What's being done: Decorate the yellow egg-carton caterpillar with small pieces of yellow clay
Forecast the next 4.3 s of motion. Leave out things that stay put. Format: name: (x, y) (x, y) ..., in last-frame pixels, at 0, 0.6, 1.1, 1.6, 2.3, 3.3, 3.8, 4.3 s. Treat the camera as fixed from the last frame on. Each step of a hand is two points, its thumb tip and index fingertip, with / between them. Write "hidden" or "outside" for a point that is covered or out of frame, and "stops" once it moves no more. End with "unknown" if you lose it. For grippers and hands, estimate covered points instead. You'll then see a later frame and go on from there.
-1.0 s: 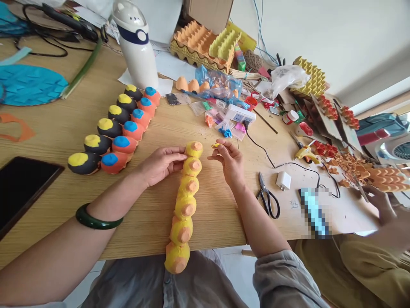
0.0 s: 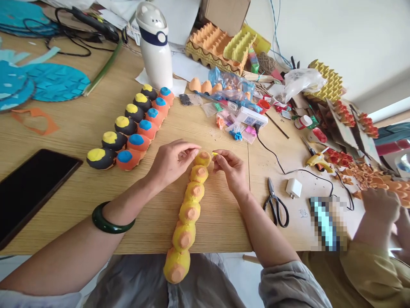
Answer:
small piece of yellow clay: (214, 155) (209, 160) (209, 161) (211, 160) (209, 163) (210, 163) (218, 162) (225, 169)
left hand: (200, 151)/(201, 149) (207, 159)/(209, 159) (208, 160)/(208, 162) (208, 160)/(210, 161) (207, 161)/(210, 163) (207, 160)/(210, 161) (205, 150)/(204, 154) (213, 158)/(210, 165)
right hand: (216, 154)/(213, 153) (211, 160)/(208, 162) (212, 160)/(208, 167) (213, 159)/(208, 165) (213, 160)/(209, 164) (213, 157)/(211, 165) (220, 156)/(216, 156) (212, 164)/(210, 162)

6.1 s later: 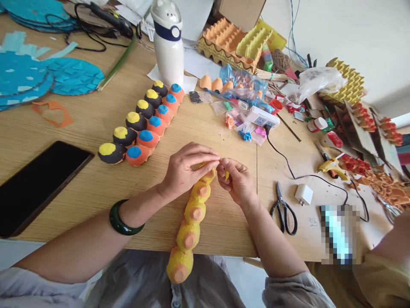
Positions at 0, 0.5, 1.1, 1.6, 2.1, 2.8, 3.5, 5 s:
yellow egg-carton caterpillar: (195, 210) (195, 210) (204, 202) (207, 202) (208, 200) (202, 191) (206, 194) (223, 191)
small piece of yellow clay: (227, 175) (227, 174) (232, 165) (232, 168) (233, 167) (235, 168) (231, 169) hidden
left hand: (217, 160)/(222, 159) (211, 150)/(206, 158) (219, 166)/(214, 166) (218, 163)/(218, 165) (218, 168)/(219, 163) (210, 156)/(213, 153) (214, 159)/(217, 156) (216, 162)/(218, 159)
right hand: (223, 157)/(221, 171) (221, 158)/(221, 165) (231, 152)/(229, 161) (219, 162)/(217, 165) (220, 162)/(218, 164) (224, 161)/(218, 160) (215, 164)/(221, 151) (226, 158)/(219, 161)

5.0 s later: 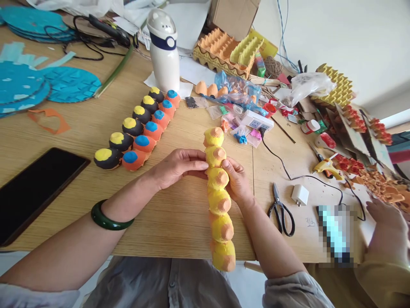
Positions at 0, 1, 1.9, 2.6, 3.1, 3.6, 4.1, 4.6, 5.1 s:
yellow egg-carton caterpillar: (218, 193) (215, 196) (206, 205) (218, 199) (220, 196) (210, 197) (210, 197) (213, 194) (209, 197)
left hand: (211, 165)/(214, 161) (212, 168)/(216, 167) (213, 171)/(209, 171) (214, 170)/(211, 171) (214, 166)/(212, 172) (215, 168)/(209, 170) (214, 167)/(207, 169) (212, 166)/(211, 167) (211, 171)/(211, 169)
right hand: (221, 160)/(215, 164) (221, 161)/(217, 170) (217, 166)/(219, 178) (222, 163)/(218, 171) (223, 160)/(220, 171) (221, 162)/(217, 172) stops

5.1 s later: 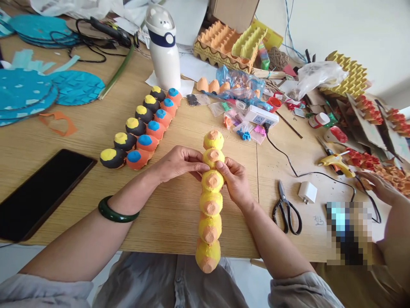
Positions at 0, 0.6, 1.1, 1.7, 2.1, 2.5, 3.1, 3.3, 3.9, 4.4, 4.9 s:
yellow egg-carton caterpillar: (211, 195) (206, 193) (220, 193) (212, 194) (216, 191) (207, 192) (216, 191) (216, 189) (214, 190) (194, 198) (188, 199)
left hand: (213, 169)/(213, 167) (213, 163)/(203, 169) (214, 167)/(213, 169) (216, 165)/(205, 170) (216, 166)/(212, 167) (214, 164)/(202, 170) (216, 162)/(208, 168) (215, 160)/(211, 168) (207, 147)/(212, 160) (211, 155)/(214, 166) (212, 151)/(216, 165)

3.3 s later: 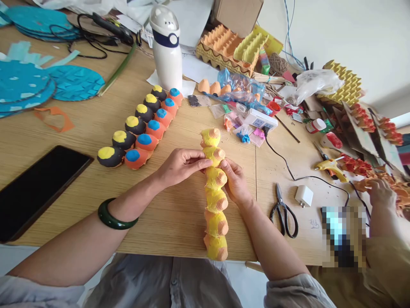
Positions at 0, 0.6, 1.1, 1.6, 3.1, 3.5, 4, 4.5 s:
yellow egg-carton caterpillar: (216, 191) (214, 192) (193, 199) (188, 201) (211, 172) (210, 172) (207, 171) (196, 171)
small piece of yellow clay: hidden hidden (224, 177) (224, 179) (232, 155) (230, 156) stops
left hand: (216, 162)/(211, 170) (208, 149)/(212, 162) (212, 156)/(214, 168) (213, 153)/(216, 167) (214, 150)/(215, 144) (209, 146)/(214, 143) (203, 142)/(208, 140) (192, 131)/(206, 133)
right hand: (221, 159)/(215, 168) (217, 164)/(217, 169) (221, 162)/(220, 180) (218, 163)/(218, 177) (234, 151)/(229, 152) (230, 153)/(229, 155) (227, 155)/(227, 155) (224, 157)/(223, 157)

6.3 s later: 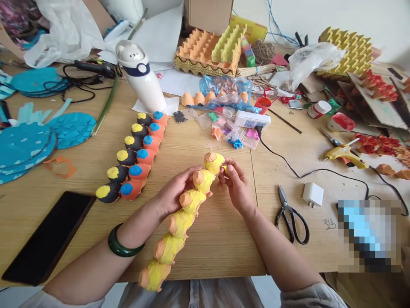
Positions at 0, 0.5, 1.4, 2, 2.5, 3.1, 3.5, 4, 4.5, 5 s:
yellow egg-carton caterpillar: (186, 214) (184, 228) (175, 231) (160, 199) (173, 164) (195, 142) (187, 155) (191, 138) (199, 136) (213, 127)
left hand: (204, 167)/(206, 173) (210, 180)/(212, 186) (210, 195)/(211, 192) (210, 195)/(215, 183) (206, 185)/(230, 174) (208, 183)/(206, 155) (206, 192)/(200, 172) (201, 201)/(207, 197) (190, 183)/(196, 166) (203, 192)/(205, 174)
right hand: (226, 165)/(221, 162) (214, 178)/(213, 166) (226, 164)/(218, 178) (225, 181)/(227, 191) (215, 189)/(217, 194) (222, 172)/(214, 174) (206, 180)/(206, 189) (203, 183)/(203, 192) (204, 180)/(203, 189) (198, 183)/(197, 191)

